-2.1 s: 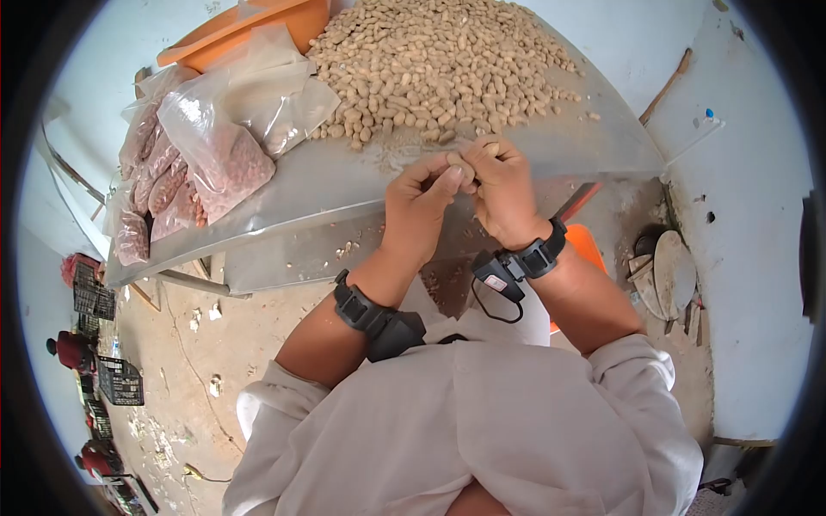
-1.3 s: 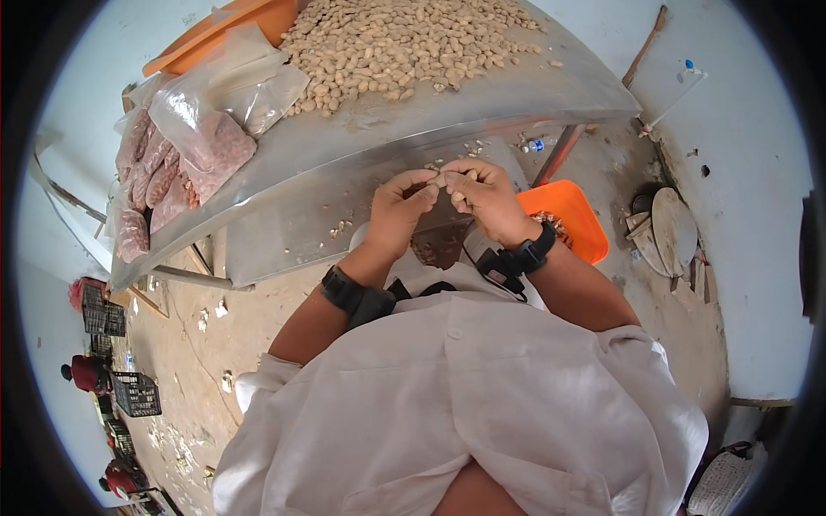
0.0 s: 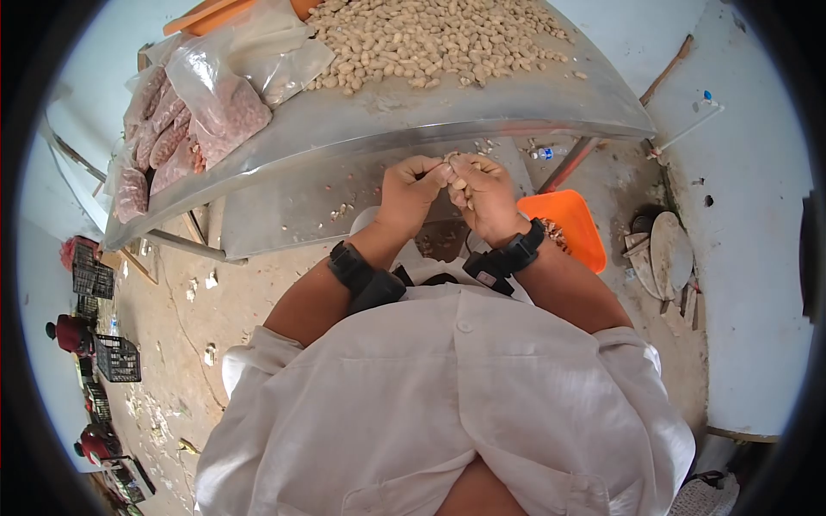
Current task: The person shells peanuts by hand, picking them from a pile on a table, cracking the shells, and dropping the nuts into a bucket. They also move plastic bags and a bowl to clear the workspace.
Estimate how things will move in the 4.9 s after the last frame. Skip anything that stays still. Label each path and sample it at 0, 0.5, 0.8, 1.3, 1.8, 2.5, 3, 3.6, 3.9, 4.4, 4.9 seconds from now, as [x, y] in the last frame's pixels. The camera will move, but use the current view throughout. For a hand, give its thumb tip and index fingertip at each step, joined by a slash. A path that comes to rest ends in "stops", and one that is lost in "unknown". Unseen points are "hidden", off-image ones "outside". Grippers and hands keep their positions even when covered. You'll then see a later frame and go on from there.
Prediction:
peanut in shell: [450, 161] [444, 148] [439, 149] [431, 154] [443, 169] [590, 203] hidden hidden hidden hidden hidden
peanut in shell: hidden hidden hidden hidden hidden hidden [484, 168] [480, 156] [482, 161] [459, 137] [459, 132]
handful of unshelled peanuts: [462, 191] [462, 187] [466, 174] [467, 167] [467, 159] [486, 177] [499, 190] hidden hidden hidden hidden
left hand: [447, 166]/[451, 173] [435, 153]/[442, 159] [429, 148]/[441, 152] [433, 161]/[445, 156] [436, 161]/[441, 163] [471, 182]/[478, 182] [490, 172]/[490, 168] [476, 175]/[478, 164] [483, 178]/[471, 175] [460, 150]/[469, 164] [462, 144]/[477, 154]
right hand: [457, 158]/[448, 162] [460, 153]/[448, 151] [456, 156]/[445, 143] [447, 177]/[435, 169] [446, 166]/[440, 159] [590, 195]/[590, 189] [490, 151]/[478, 145] [486, 161]/[479, 158] [485, 162]/[479, 160] [483, 142]/[471, 138] [475, 148]/[468, 139]

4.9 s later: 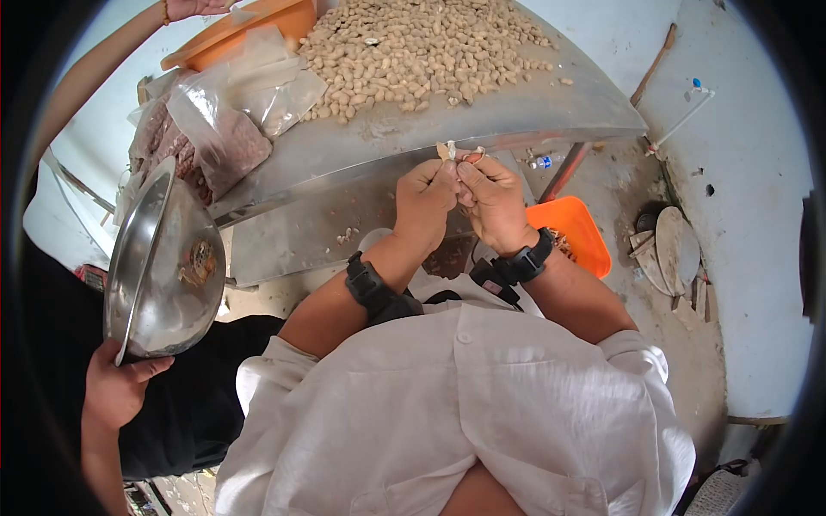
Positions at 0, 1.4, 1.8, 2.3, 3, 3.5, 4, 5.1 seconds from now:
peanut in shell: [447, 152] [565, 184] hidden hidden hidden hidden hidden hidden
peanut in shell: hidden hidden hidden hidden hidden hidden [455, 161] [433, 198]
left hand: [451, 164]/[466, 172] [482, 186]/[488, 181] [498, 194]/[503, 188] [494, 200]/[497, 199] [483, 190]/[479, 188] [472, 175]/[471, 178] [454, 163]/[465, 162] [429, 207]/[435, 213]
right hand: [463, 167]/[456, 158] [555, 193]/[553, 192] [572, 177]/[557, 171] [502, 162]/[475, 165] [476, 182]/[463, 180] [460, 168]/[452, 167] [464, 164]/[448, 148] [446, 198]/[434, 193]

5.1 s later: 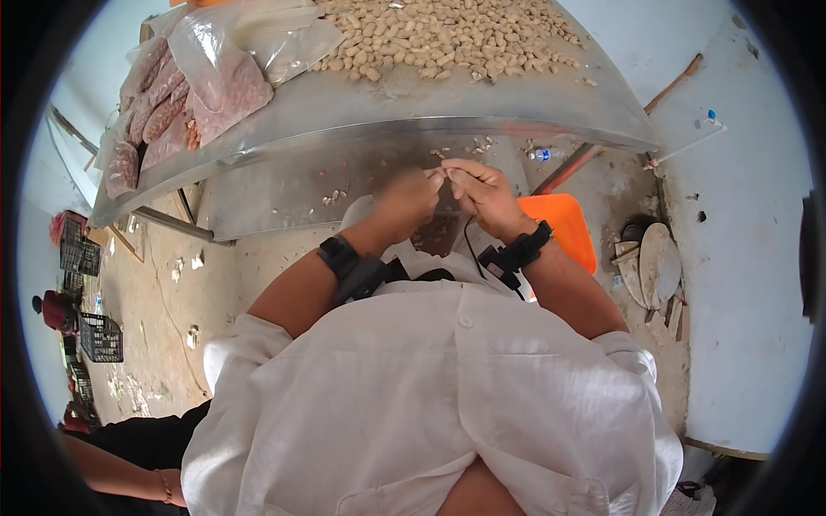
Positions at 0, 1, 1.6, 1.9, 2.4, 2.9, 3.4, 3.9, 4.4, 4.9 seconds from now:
peanut in shell: [443, 172] [465, 154] [467, 163] [467, 154] [475, 142] [469, 153] [493, 169] hidden hidden hidden
left hand: [436, 180]/[442, 188] [449, 154]/[459, 153] [463, 164]/[467, 162] [465, 158]/[470, 164] [458, 138]/[475, 147] [450, 151]/[455, 156] [468, 179]/[480, 188] [475, 177]/[483, 176] [478, 175]/[475, 173] [457, 145]/[462, 138]
right hand: [457, 174]/[444, 167] [471, 164]/[465, 144] [469, 173]/[463, 151] [469, 168]/[458, 145] [475, 156]/[472, 139] [466, 160]/[464, 152] [491, 175]/[478, 168] [573, 198]/[575, 193] [465, 145]/[460, 132] [481, 141]/[470, 130]

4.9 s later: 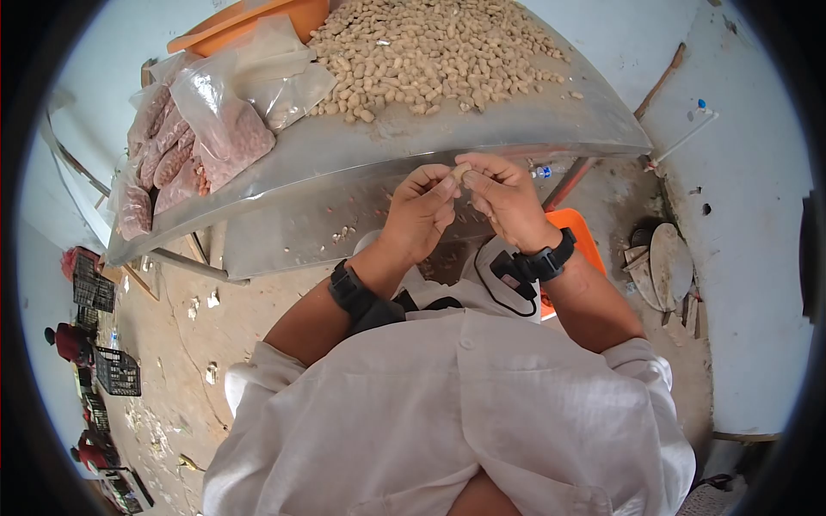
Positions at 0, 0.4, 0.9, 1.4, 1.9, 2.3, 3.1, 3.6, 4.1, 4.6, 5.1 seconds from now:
peanut in shell: [460, 172] [464, 173] [456, 155] [456, 154] [446, 164] [443, 181] [444, 187] [492, 173] hidden hidden hidden
left hand: [448, 180]/[452, 173] [464, 188]/[465, 177] [458, 169]/[458, 175] [446, 161]/[459, 166] [439, 167]/[447, 179] [435, 173]/[442, 185] [442, 177]/[453, 176] [447, 183]/[457, 181] [442, 188]/[451, 191] [481, 202]/[485, 199] [453, 177]/[463, 181]
right hand: [469, 174]/[459, 164] [470, 173]/[462, 171] [464, 155]/[455, 159] [468, 154]/[454, 156] [457, 171]/[449, 161] [453, 192]/[446, 173] [455, 206]/[445, 183] [502, 174]/[491, 170] [597, 227]/[599, 224] [495, 146]/[471, 145] [477, 172]/[463, 161]

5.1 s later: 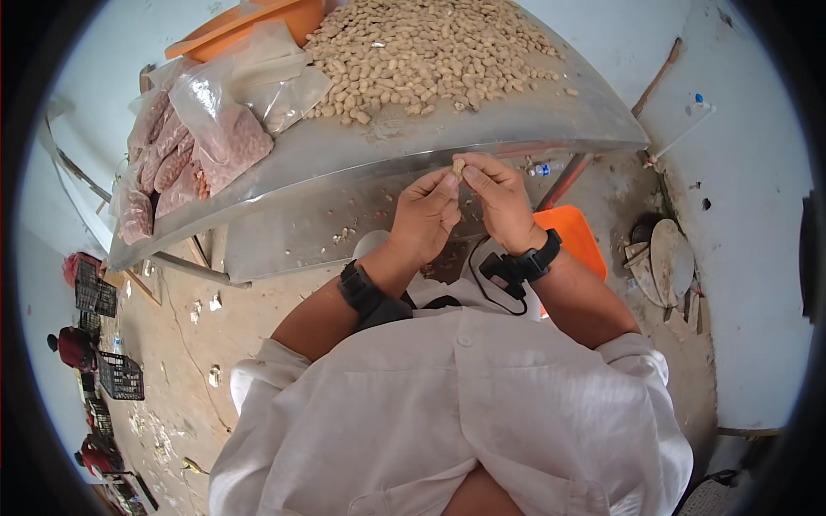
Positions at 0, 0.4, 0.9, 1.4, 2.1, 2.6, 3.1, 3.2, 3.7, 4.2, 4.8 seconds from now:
peanut in shell: [458, 166] [465, 174] [457, 174] [456, 173] [459, 172] [440, 194] [464, 187] [479, 188] hidden hidden hidden
left hand: [448, 175]/[457, 180] [451, 179]/[463, 173] [456, 176]/[461, 174] [454, 172]/[461, 184] [440, 170]/[460, 177] [434, 186]/[442, 189] [455, 189]/[468, 201] [457, 190]/[469, 204] [396, 197]/[402, 220] [212, 48]/[224, 62] [211, 66]/[205, 69]
right hand: [470, 170]/[457, 160] [473, 176]/[468, 166] [466, 180]/[456, 168] [460, 185]/[445, 168] [465, 180]/[456, 165] [447, 199]/[439, 189] [467, 197]/[462, 185] [485, 196]/[479, 188] [597, 237]/[603, 228] [630, 113]/[629, 101] [590, 85]/[584, 73]

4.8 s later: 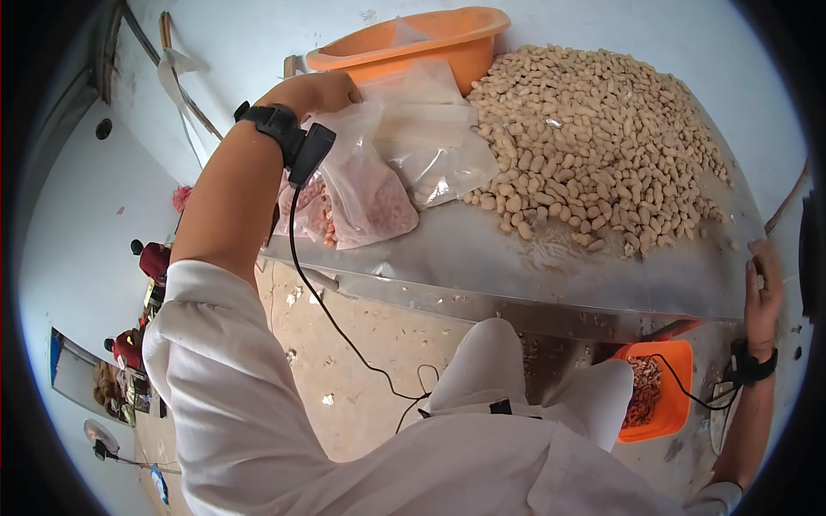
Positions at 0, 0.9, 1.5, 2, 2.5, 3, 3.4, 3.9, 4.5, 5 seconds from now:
peanut in shell: hidden hidden hidden [616, 205] [622, 224] [618, 199] [608, 195] [606, 198] [726, 225] hidden
left hand: [353, 108]/[347, 109] [549, 244]/[556, 226] [560, 181]/[566, 169] [608, 212]/[612, 204] [620, 223]/[619, 220] [609, 201]/[614, 207] [593, 191]/[607, 192] [588, 198]/[598, 198] [578, 208]/[591, 206] [577, 212]/[593, 213]
right hand: [757, 266]/[756, 247] [651, 225]/[641, 205] [618, 198]/[604, 186] [631, 209]/[626, 205] [625, 229]/[613, 233] [623, 203]/[613, 220] [621, 193]/[610, 206] [611, 212]/[609, 200] [718, 229]/[721, 218] [670, 177]/[664, 162]

